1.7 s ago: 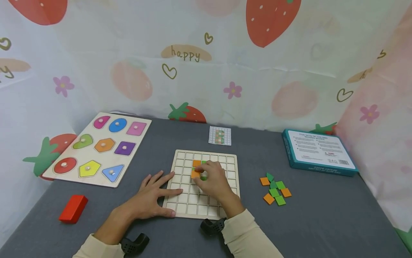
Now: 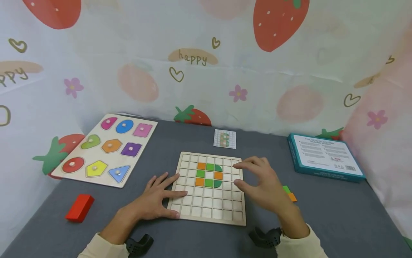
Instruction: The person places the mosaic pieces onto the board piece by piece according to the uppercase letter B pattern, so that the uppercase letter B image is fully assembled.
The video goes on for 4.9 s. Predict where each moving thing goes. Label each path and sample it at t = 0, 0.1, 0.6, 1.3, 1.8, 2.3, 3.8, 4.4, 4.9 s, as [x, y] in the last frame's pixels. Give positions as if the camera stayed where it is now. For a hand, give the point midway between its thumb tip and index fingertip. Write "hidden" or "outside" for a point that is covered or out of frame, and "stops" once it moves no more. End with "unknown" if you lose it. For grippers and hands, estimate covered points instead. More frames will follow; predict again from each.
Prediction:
light green square tile: [286, 189] [286, 189] [286, 189] [286, 189] [286, 189] [285, 188] [269, 174] [232, 174] [216, 174]
right hand: [229, 171] [236, 172] [261, 175] [276, 176] [276, 180] [275, 184] [259, 173] [224, 172] [209, 173]

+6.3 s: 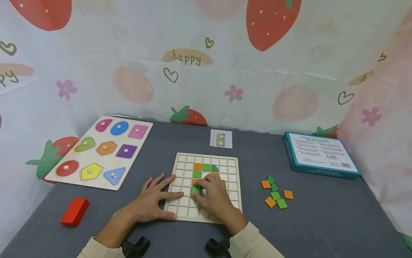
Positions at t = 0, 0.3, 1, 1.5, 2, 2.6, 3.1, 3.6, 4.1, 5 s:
orange square tile: [288, 195] [288, 195] [288, 195] [288, 195] [288, 195] [288, 195] [288, 195] [288, 193] [288, 186] [262, 177]
right hand: [191, 186] [190, 186] [204, 178] [233, 171] [261, 175] [276, 177] [278, 183] [279, 189] [278, 183] [254, 175]

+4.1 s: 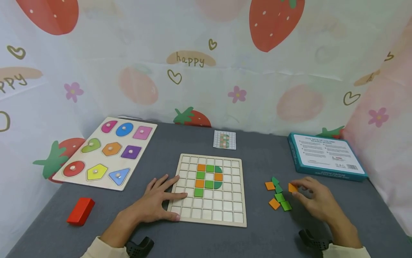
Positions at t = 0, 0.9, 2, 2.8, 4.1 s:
orange square tile: [292, 188] [266, 178] [215, 180] [208, 192] [208, 193]
right hand: [282, 185] [258, 176] [211, 178] [206, 188] [229, 172]

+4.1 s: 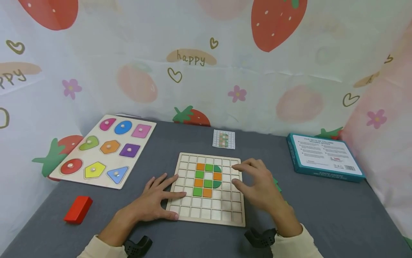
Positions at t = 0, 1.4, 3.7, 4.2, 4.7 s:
dark green quarter-circle tile: [276, 181] [276, 181] [280, 180] [286, 173] [286, 172]
right hand: [228, 172] [269, 165] [271, 176] [274, 169] [272, 169]

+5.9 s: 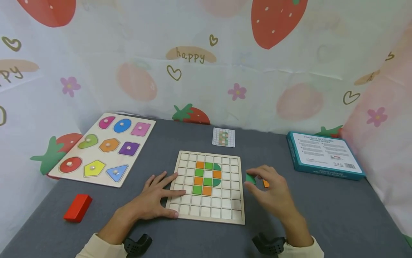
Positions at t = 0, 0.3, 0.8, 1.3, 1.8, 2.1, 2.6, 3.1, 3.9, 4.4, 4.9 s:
dark green quarter-circle tile: [250, 178] [236, 183] [222, 186] [218, 190] stops
right hand: [240, 176] [227, 179] [214, 181] [210, 186] [210, 187] [212, 187] [224, 180] [250, 172] [260, 177] [260, 180] [260, 176]

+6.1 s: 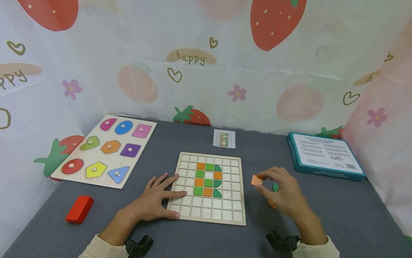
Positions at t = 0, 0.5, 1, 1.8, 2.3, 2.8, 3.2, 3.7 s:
orange square tile: [256, 181] [246, 184] [234, 186] [214, 189] [206, 190] [199, 197] [197, 199] [197, 200]
right hand: [250, 179] [241, 181] [230, 183] [210, 187] [202, 188] [197, 193] stops

